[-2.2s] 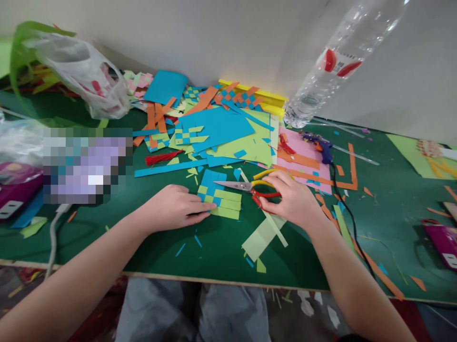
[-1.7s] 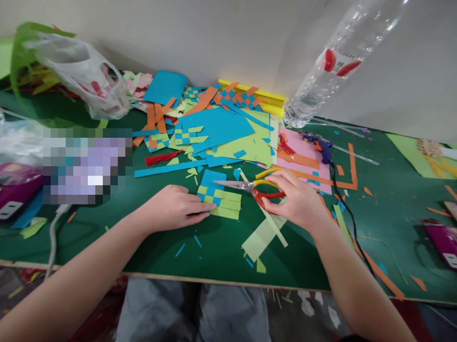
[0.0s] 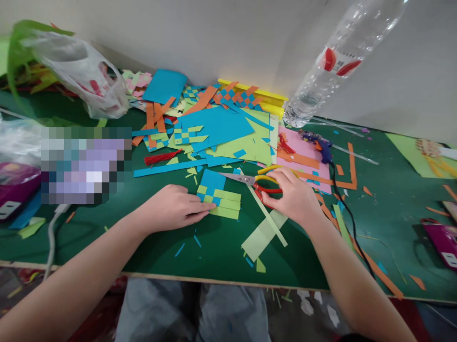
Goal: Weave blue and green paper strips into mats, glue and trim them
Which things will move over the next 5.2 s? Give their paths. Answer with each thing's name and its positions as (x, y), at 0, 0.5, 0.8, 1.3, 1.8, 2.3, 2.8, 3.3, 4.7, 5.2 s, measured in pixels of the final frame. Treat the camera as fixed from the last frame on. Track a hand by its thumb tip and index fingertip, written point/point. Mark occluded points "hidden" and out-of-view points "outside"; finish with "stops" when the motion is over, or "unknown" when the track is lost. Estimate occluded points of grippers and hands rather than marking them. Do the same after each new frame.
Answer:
scissors with red and yellow handles: (253, 181) (259, 192) (260, 195) (265, 196) (269, 196) (256, 201) (267, 188) (248, 192) (280, 159) (330, 147)
left hand: (207, 211)/(215, 207) (207, 211)/(215, 207) (207, 211)/(215, 207) (207, 211)/(214, 207) (206, 209)/(213, 205) (207, 209)/(211, 203) (207, 209)/(210, 204) (206, 208)/(210, 205) (209, 207)/(207, 192) (209, 205)/(205, 193)
right hand: (266, 190)/(265, 176) (273, 200)/(268, 185) (275, 203)/(267, 188) (279, 204)/(272, 188) (284, 203)/(278, 188) (272, 207)/(265, 192) (279, 197)/(276, 181) (261, 200)/(257, 186) (285, 172)/(293, 160) (323, 158)/(328, 154)

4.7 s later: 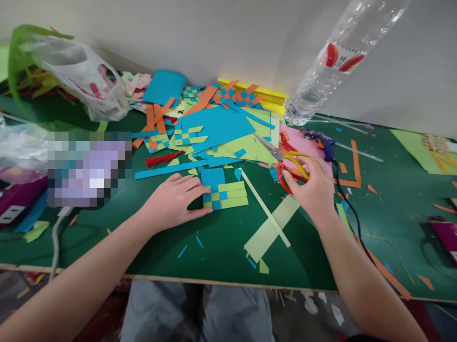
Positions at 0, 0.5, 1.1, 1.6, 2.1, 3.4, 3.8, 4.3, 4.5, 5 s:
scissors with red and yellow handles: (281, 158) (333, 145) (299, 157) (279, 181) (282, 182) (279, 183) (284, 170) (300, 162) stops
left hand: (210, 208)/(208, 193) (211, 206)/(206, 194) (204, 197)/(207, 194) (204, 199)/(210, 198) (202, 199)/(210, 200) (203, 199)/(210, 200) (202, 199)/(210, 199) (198, 187)/(197, 182) (193, 183)/(189, 182) (195, 182)/(188, 189)
right hand: (287, 171)/(295, 159) (326, 157)/(331, 152) (294, 174)/(308, 153) (288, 189)/(287, 169) (293, 188)/(287, 174) (291, 191)/(285, 177) (297, 180)/(295, 166) (305, 173)/(318, 161) (298, 172)/(306, 156) (233, 226)/(228, 207)

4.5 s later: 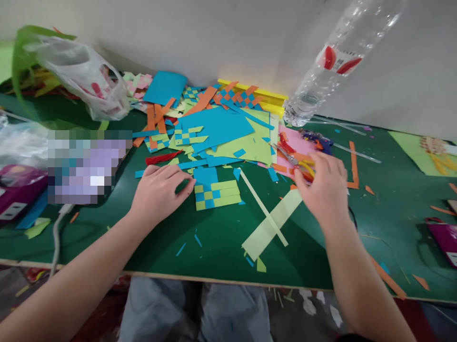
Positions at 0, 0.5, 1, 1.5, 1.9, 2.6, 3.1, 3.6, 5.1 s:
left hand: (193, 182)/(188, 181) (195, 181)/(187, 188) (201, 187)/(199, 173) (196, 186)/(197, 182) (195, 190)/(207, 192) (206, 201)/(213, 201) (204, 201)/(207, 204) (205, 203)/(208, 202) (204, 209)/(213, 209)
right hand: (296, 172)/(303, 156) (231, 224)/(226, 206) (233, 221)/(225, 208) (240, 197)/(239, 177) (241, 194)/(229, 192) (224, 217)/(220, 198) (225, 219)/(221, 201) (221, 215)/(220, 200) (221, 210)/(220, 197)

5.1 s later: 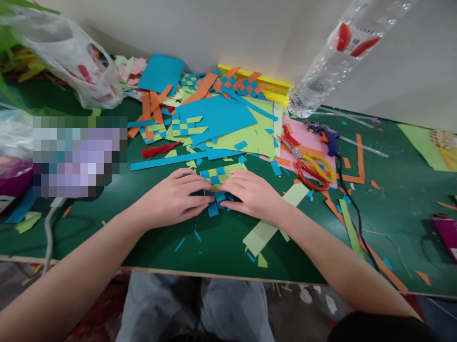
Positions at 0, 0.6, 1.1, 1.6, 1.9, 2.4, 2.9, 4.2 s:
blue and green woven paper mat: (218, 184) (219, 184) (218, 184) (218, 183) (223, 179) (224, 184) (229, 176) (227, 162)
left hand: (204, 203)/(213, 204) (204, 203)/(215, 202) (204, 203)/(215, 203) (202, 196)/(211, 196) (189, 174)/(196, 166) (200, 176)/(206, 166) (224, 180)/(221, 177) (230, 171)/(224, 162)
right hand: (221, 205)/(220, 191) (229, 194)/(220, 190) (226, 198)/(220, 194) (226, 194)/(221, 194) (235, 187)/(229, 190) (239, 199)/(232, 201) (247, 188)/(240, 189) (256, 177)/(248, 174)

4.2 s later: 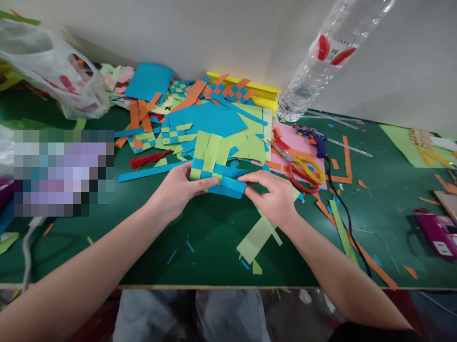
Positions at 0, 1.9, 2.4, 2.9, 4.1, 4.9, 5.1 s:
blue and green woven paper mat: (217, 170) (208, 164) (209, 165) (209, 165) (209, 169) stops
left hand: (221, 180)/(215, 170) (215, 173)/(209, 167) (215, 172)/(209, 167) (215, 171)/(210, 167) (220, 177)/(216, 165) stops

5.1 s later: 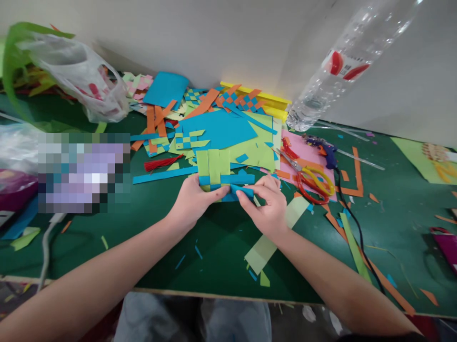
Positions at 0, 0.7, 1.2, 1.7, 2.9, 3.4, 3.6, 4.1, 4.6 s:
right hand: (240, 190)/(241, 193) (241, 190)/(243, 194) (242, 189)/(245, 194) (243, 189)/(246, 193) (238, 193)/(237, 191) (235, 197)/(231, 189) (233, 198)/(229, 188) (229, 200)/(228, 187) (233, 196)/(228, 185)

